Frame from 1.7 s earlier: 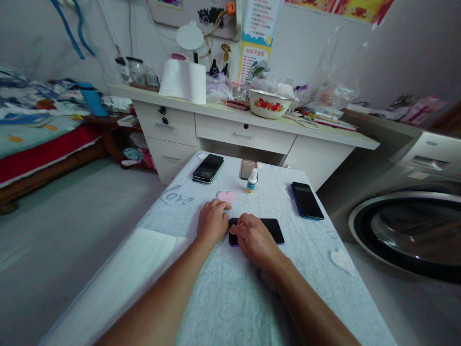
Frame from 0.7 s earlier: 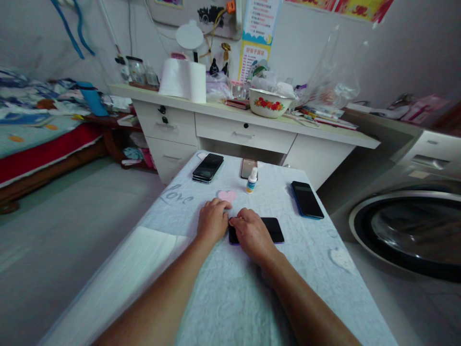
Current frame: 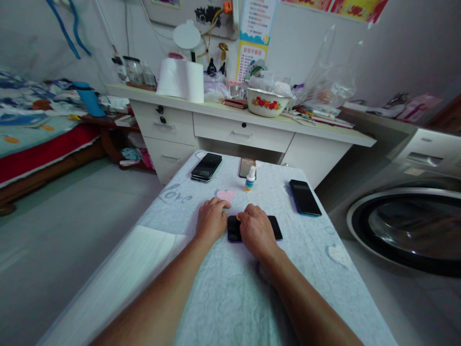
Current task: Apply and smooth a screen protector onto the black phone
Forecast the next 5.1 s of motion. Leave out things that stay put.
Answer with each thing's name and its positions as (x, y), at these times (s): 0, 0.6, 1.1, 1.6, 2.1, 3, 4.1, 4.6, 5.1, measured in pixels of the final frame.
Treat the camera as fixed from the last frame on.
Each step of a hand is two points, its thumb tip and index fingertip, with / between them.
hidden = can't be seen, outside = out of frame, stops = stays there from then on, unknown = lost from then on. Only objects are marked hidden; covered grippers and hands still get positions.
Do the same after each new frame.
small orange wiping cloth: (238, 217) (230, 220) (231, 218) (243, 221) (252, 222) (256, 226) (246, 228) (259, 219) (252, 226)
right hand: (241, 220)/(238, 223) (233, 222)/(228, 224) (233, 220)/(230, 223) (245, 220)/(242, 223) (257, 225)/(252, 226) (259, 228)/(256, 232) (252, 229)/(243, 230) (262, 219)/(260, 223) (255, 224)/(252, 227)

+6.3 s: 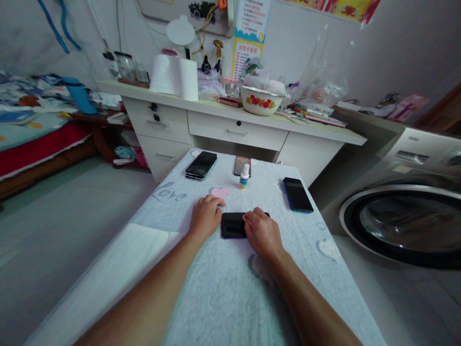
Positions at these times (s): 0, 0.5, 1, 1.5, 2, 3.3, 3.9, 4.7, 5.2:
left hand: (218, 209)/(224, 207) (219, 209)/(224, 207) (219, 209)/(225, 207) (218, 210)/(223, 210) (226, 218)/(226, 210) (225, 240)/(226, 215) (225, 237)/(227, 213) stops

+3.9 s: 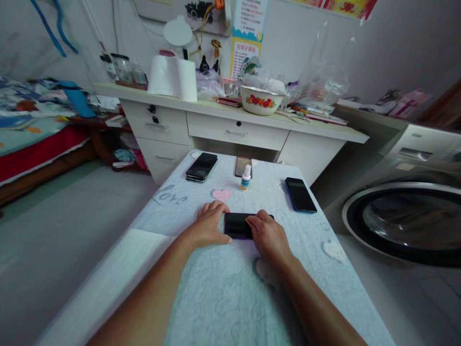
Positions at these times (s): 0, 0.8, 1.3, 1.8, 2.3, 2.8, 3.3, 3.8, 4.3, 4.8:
small orange wiping cloth: (249, 222) (254, 217) (248, 223) (247, 223) (252, 219) (255, 217) (242, 225) (243, 225) (256, 217) (263, 215)
right hand: (251, 222)/(246, 222) (257, 216)/(256, 220) (252, 223)/(249, 225) (249, 222)/(248, 226) (255, 218)/(252, 221) (258, 217)/(254, 219) (245, 225)/(242, 228) (246, 224)/(243, 227) (259, 217)/(256, 218) (265, 214)/(262, 217)

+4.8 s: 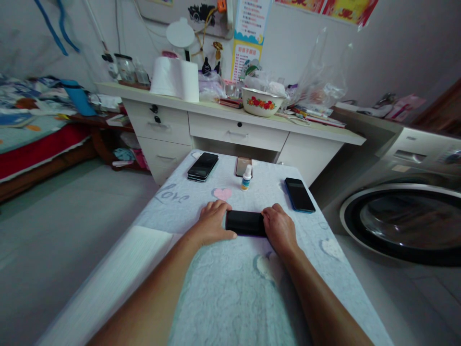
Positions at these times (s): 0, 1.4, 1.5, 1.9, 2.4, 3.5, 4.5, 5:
small orange wiping cloth: (264, 213) (250, 215) (254, 214) (265, 214) (265, 212) (261, 212) (265, 212) (258, 213)
right hand: (266, 213)/(263, 216) (251, 215)/(249, 219) (255, 214)/(253, 218) (267, 213)/(264, 217) (266, 213)/(263, 216) (263, 212)/(260, 215) (266, 212)/(263, 215) (261, 213)/(257, 216)

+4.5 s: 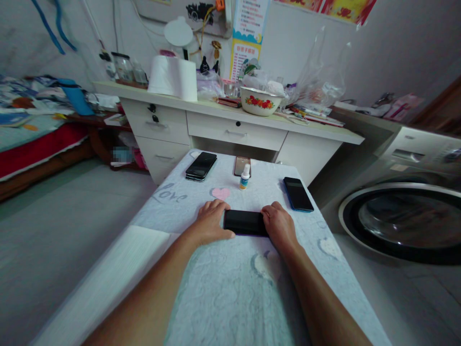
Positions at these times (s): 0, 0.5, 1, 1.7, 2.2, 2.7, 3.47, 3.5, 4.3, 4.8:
small orange wiping cloth: (264, 211) (257, 212) (268, 212) (256, 213) (248, 216) (257, 214) (270, 213) (269, 213) (246, 213) (248, 214)
right hand: (265, 212)/(262, 214) (259, 212)/(255, 215) (271, 212)/(267, 214) (258, 213)/(254, 216) (251, 217)/(248, 221) (261, 215)/(257, 217) (272, 213)/(269, 217) (271, 213)/(268, 217) (247, 213)/(245, 217) (252, 215)/(249, 218)

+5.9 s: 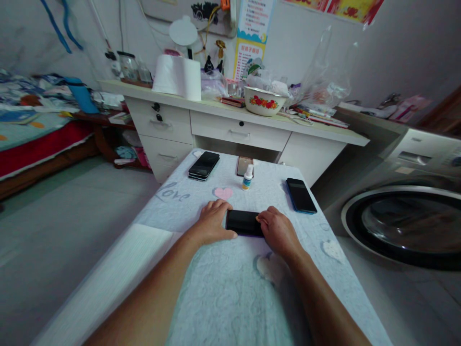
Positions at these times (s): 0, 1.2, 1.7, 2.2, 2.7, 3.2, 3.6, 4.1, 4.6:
small orange wiping cloth: (258, 218) (261, 220) (268, 218) (272, 218) (266, 218) (261, 219) (265, 217) stops
right hand: (262, 219)/(258, 221) (263, 218)/(261, 223) (270, 217)/(269, 221) (274, 218)/(273, 221) (269, 219)/(266, 222) (263, 218)/(260, 222) (268, 217)/(265, 220) stops

